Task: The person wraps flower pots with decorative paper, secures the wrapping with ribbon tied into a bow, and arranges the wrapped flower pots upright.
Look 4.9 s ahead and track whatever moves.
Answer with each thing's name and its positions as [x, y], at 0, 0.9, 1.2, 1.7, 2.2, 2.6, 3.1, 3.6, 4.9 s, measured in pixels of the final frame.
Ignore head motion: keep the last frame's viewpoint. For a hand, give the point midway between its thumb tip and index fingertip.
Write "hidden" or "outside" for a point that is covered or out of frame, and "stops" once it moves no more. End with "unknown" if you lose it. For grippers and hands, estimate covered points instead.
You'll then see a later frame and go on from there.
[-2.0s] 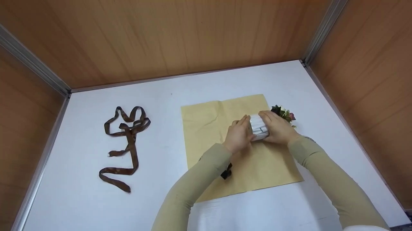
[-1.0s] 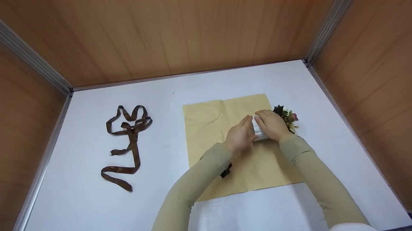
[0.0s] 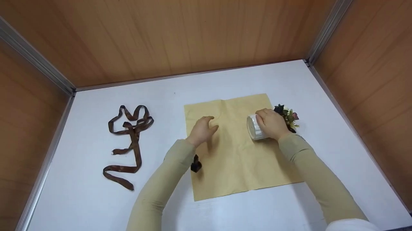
white pot with artificial flowers: [261, 126] [261, 126] [261, 126] [261, 125] [260, 124] [260, 125] [261, 126] [261, 126] [269, 124]
green and tan wrapping paper: [239, 146] [239, 146] [239, 146] [239, 146] [238, 145] [238, 145] [240, 143] [242, 141] [259, 139]
left hand: [213, 122] [177, 132] [179, 133] [183, 135] [188, 140] [189, 142] [196, 128] [206, 121] [252, 112]
right hand: [253, 115] [253, 115] [252, 115] [253, 114] [252, 113] [252, 114] [252, 115] [253, 116] [260, 103]

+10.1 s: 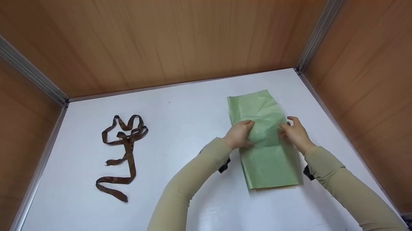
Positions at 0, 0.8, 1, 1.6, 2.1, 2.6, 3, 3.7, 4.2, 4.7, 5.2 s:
white pot with artificial flowers: hidden [286, 125] [286, 125] [283, 122] [263, 113] [246, 110] stops
green and tan wrapping paper: [265, 139] [262, 134] [261, 134] [260, 133] [249, 132] [241, 131] [243, 131] [246, 134] stops
left hand: [251, 133] [251, 134] [252, 134] [250, 135] [242, 142] [239, 149] [236, 149] [231, 148] [200, 142] [201, 147] [202, 145]
right hand: [280, 121] [266, 130] [264, 131] [262, 129] [253, 126] [245, 127] [245, 126] [236, 123] [238, 124] [235, 123] [234, 124]

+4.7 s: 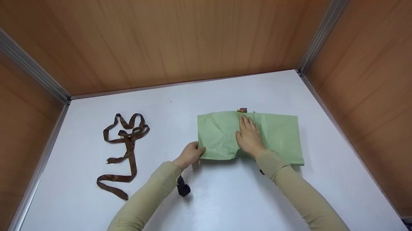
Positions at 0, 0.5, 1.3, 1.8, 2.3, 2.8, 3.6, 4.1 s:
green and tan wrapping paper: [247, 136] [248, 136] [249, 137] [250, 137] [252, 136] [255, 136] [262, 136] [264, 135]
left hand: [202, 147] [203, 145] [205, 144] [208, 140] [213, 138] [222, 131] [230, 126] [236, 126]

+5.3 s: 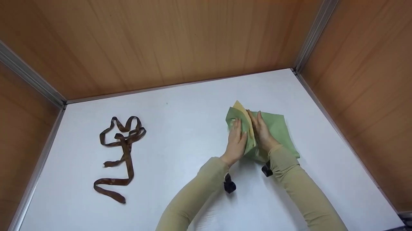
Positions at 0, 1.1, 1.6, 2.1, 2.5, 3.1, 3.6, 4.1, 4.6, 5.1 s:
green and tan wrapping paper: [254, 133] [255, 135] [254, 135] [253, 135] [253, 135] [253, 134] [255, 135] [256, 133] [255, 132] [263, 136]
left hand: [240, 125] [244, 123] [248, 133] [251, 140] [251, 141] [251, 142] [251, 143] [250, 142] [249, 143] [253, 144]
right hand: [250, 111] [255, 109] [257, 110] [247, 115] [243, 115] [241, 117] [247, 122] [251, 142] [253, 140] [288, 134]

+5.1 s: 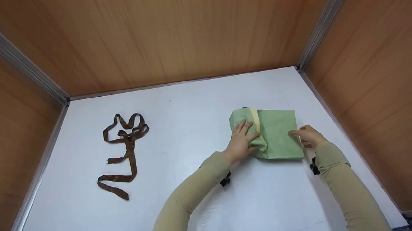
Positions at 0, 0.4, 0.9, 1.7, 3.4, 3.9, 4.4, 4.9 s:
green and tan wrapping paper: [267, 134] [266, 132] [265, 132] [265, 132] [253, 131] [251, 129] [250, 128] [244, 128]
right hand: [292, 133] [286, 141] [281, 140] [282, 137] [257, 127] unknown

